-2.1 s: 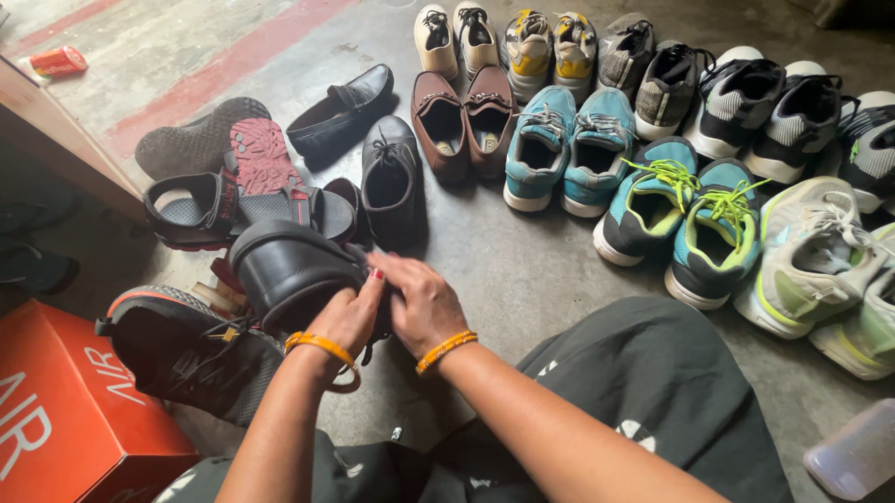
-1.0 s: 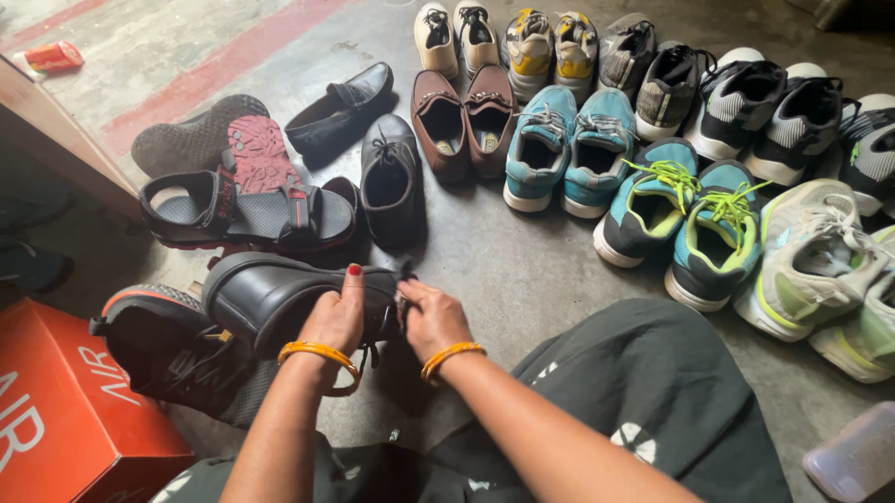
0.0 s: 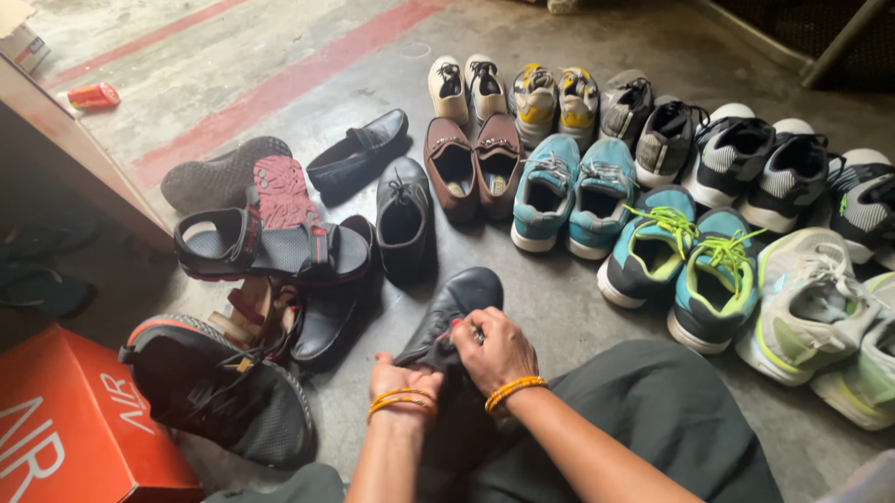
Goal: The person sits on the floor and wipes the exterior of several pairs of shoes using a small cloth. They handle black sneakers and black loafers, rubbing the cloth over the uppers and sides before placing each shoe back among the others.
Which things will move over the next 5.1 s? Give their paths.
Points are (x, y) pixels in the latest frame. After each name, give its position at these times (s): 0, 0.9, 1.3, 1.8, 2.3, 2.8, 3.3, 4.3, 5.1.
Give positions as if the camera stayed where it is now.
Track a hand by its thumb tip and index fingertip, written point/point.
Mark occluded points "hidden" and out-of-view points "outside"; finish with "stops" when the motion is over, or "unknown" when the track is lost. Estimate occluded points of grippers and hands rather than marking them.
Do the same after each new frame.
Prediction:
black lace-up shoe: (447, 335) (453, 259) (444, 256) (453, 259) (453, 251) (452, 241) (454, 263) (389, 170) (408, 152)
black lace-up shoe: (404, 219) (395, 202) (396, 205) (396, 205) (396, 205) (396, 205) (396, 205) (345, 184) (368, 148)
small red and grey cloth: (464, 333) hidden hidden hidden hidden hidden hidden hidden (401, 199)
black leather loafer: (358, 154) (358, 154) (358, 154) (358, 154) (358, 154) (356, 161) (305, 235) (283, 246) (283, 246)
black sandal with red-trimmed straps: (273, 249) (273, 249) (235, 244) (222, 251) (205, 264) (189, 277) (174, 289) stops
sandal with pink sole: (281, 193) (281, 193) (281, 193) (267, 184) (202, 211) (213, 207) stops
left hand: (382, 345)/(430, 344) (386, 249)/(374, 237) (354, 239)/(350, 213) (342, 246)/(323, 241) (279, 240)/(274, 240) (346, 197)/(334, 192) (325, 269)/(319, 269) (330, 215)/(320, 212) (370, 188)/(343, 171)
right hand: (459, 325)/(461, 334) (457, 248)/(445, 237) (449, 264)/(432, 234) (456, 275)/(442, 239) (462, 273)/(446, 239) (464, 272)/(447, 238) (456, 278)/(443, 242) (389, 175)/(389, 146) (412, 205)/(416, 189)

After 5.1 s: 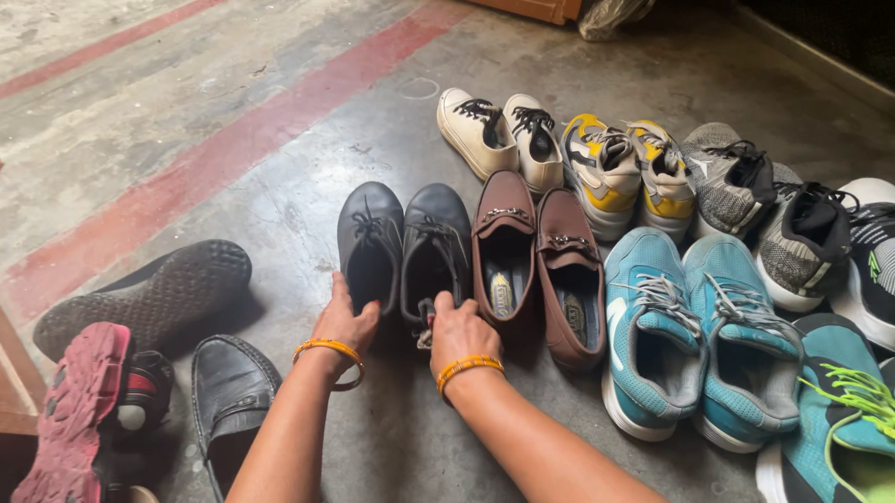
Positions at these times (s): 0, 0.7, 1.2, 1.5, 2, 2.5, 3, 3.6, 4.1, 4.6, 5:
small red and grey cloth: (425, 327) (420, 394) (428, 472) outside outside outside outside outside outside outside outside
black leather loafer: (235, 412) (227, 377) (355, 439) (445, 483) outside outside outside outside (477, 487) outside outside
left hand: (373, 304)/(330, 272) (296, 356)/(258, 319) (342, 475)/(322, 406) outside/(413, 453) outside outside outside outside outside outside outside
right hand: (444, 337)/(449, 310) (434, 410)/(403, 366) (445, 475)/(415, 429) outside/(481, 489) outside outside outside outside outside outside outside

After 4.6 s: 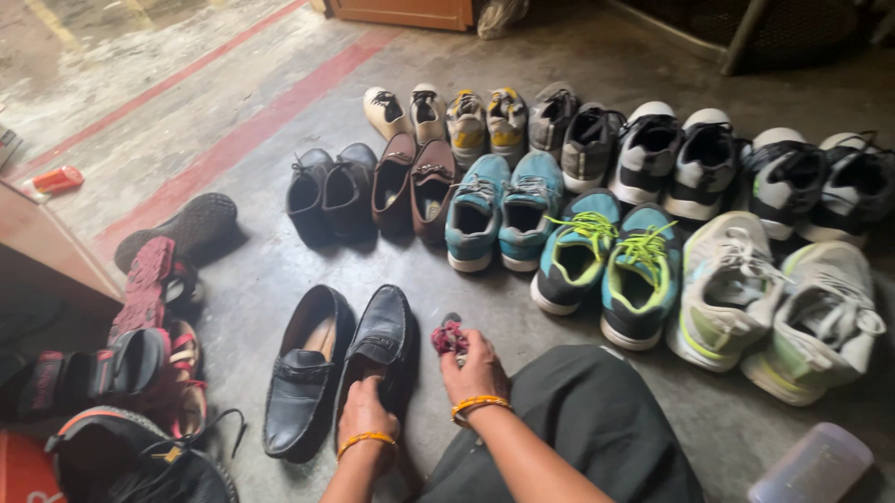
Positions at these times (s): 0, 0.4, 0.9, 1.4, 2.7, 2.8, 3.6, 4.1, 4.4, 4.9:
small red and grey cloth: (450, 338) (437, 338) (420, 342) (407, 352) (373, 308) (381, 309) (408, 300) (434, 310) (407, 311) (403, 311)
black leather loafer: (379, 349) (385, 383) (391, 369) (373, 384) (352, 379) (349, 381) (366, 384) (365, 381) (374, 362) (376, 359)
left hand: (386, 412)/(378, 376) (368, 440)/(365, 405) (368, 364)/(376, 375) (399, 373)/(400, 360) (384, 375)/(383, 357) (390, 382)/(390, 367) (401, 389)/(397, 375) (388, 379)/(383, 371) (376, 363)/(383, 355) (367, 364)/(372, 358)
right hand: (448, 351)/(462, 332) (456, 354)/(446, 330) (428, 343)/(433, 334) (418, 336)/(413, 324) (391, 317)/(378, 301) (368, 330)/(343, 318) (416, 314)/(402, 304) (444, 317)/(437, 308) (418, 315)/(408, 300) (382, 352)/(362, 340)

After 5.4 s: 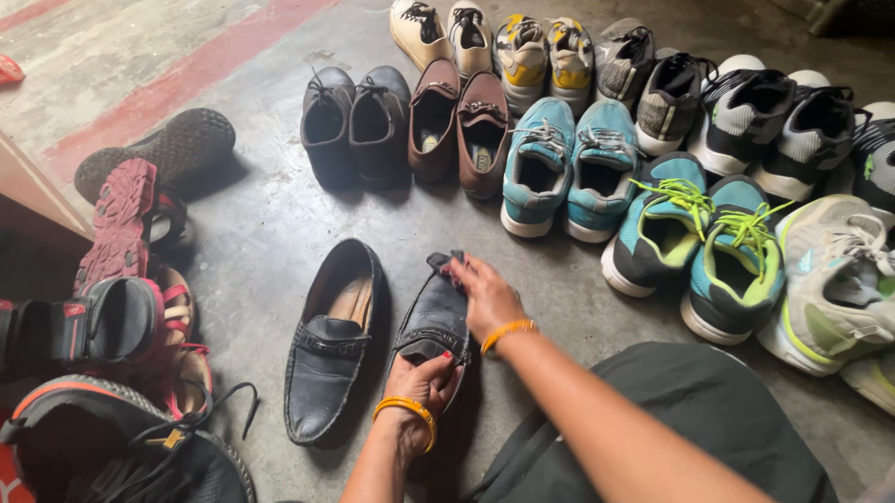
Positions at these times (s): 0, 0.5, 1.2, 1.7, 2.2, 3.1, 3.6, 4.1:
small red and grey cloth: (447, 264) (479, 352) (461, 364) (483, 420) (480, 354) (459, 359) (456, 341) (438, 349)
black leather loafer: (431, 333) (438, 340) (442, 336) (437, 328) (439, 322) (494, 319) (483, 321) (473, 315)
left hand: (449, 359)/(433, 343) (445, 355)/(439, 348) (452, 360)/(448, 349) (446, 362)/(438, 350) (460, 402)/(456, 364) (445, 364)/(449, 367) (416, 353)/(432, 366) (400, 345)/(419, 356)
right hand: (474, 291)/(455, 263) (494, 357)/(485, 333) (480, 383)/(475, 341) (464, 450)/(449, 407) (482, 371)/(463, 330) (449, 415)/(438, 393) (435, 398)/(436, 385) (435, 404)/(427, 397)

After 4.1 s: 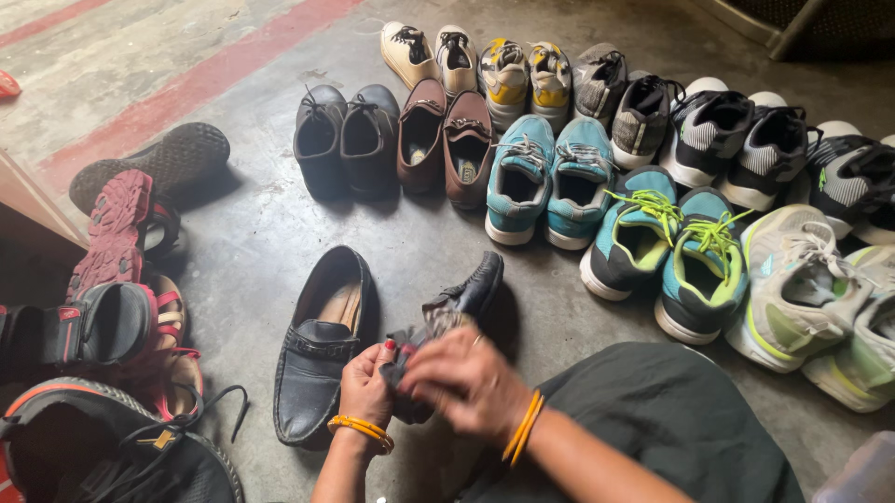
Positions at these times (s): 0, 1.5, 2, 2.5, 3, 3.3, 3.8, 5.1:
small red and grey cloth: (424, 342) (468, 296) (421, 270) (395, 271) (401, 259) (438, 274) (387, 277) (441, 314)
black leather loafer: (459, 314) (451, 339) (452, 347) (466, 381) (428, 290) (425, 298) (393, 313) (366, 335)
left hand: (388, 343)/(406, 354) (424, 319)/(428, 318) (399, 287)/(431, 270) (373, 301)/(416, 273) (366, 292)/(412, 251) (380, 301)/(433, 283) (360, 310)/(400, 271) (295, 361)/(336, 326)
right hand: (420, 395)/(412, 388) (459, 263)/(466, 256) (396, 259)/(418, 259) (387, 252)/(412, 258) (400, 276)/(413, 257) (442, 316)/(458, 286) (411, 301)/(404, 262) (447, 322)/(434, 297)

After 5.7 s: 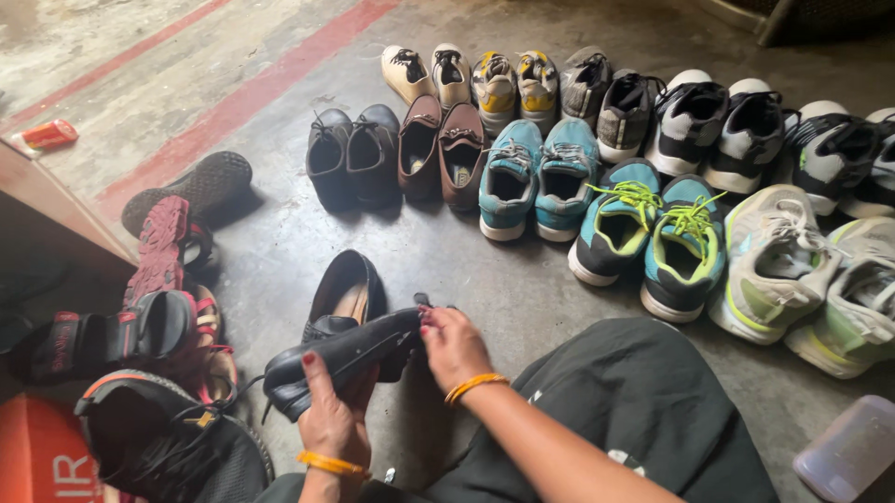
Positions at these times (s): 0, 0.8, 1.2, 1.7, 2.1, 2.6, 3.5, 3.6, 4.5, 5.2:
small red and grey cloth: (425, 310) (424, 331) (408, 309) (398, 325) (392, 311) (392, 323) (394, 301) (391, 313) (420, 317) (462, 327)
black leather loafer: (347, 356) (337, 368) (330, 372) (331, 398) (325, 401) (322, 405) (334, 393) (333, 399) (373, 378) (391, 367)
left hand: (306, 358)/(337, 351) (291, 378)/(319, 363) (310, 368)/(350, 366) (354, 361)/(378, 410) (355, 363)/(380, 416) (351, 355)/(375, 390) (332, 357)/(364, 346) (332, 355)/(365, 342) (387, 354)/(395, 350) (392, 362)/(395, 353)
right hand: (425, 323)/(426, 312) (388, 354)/(366, 332) (415, 328)/(403, 315) (388, 349)/(369, 333) (396, 334)/(379, 323) (368, 351)/(348, 339) (395, 314)/(378, 306) (377, 337)/(358, 325) (409, 367)/(388, 342) (435, 358)/(413, 339)

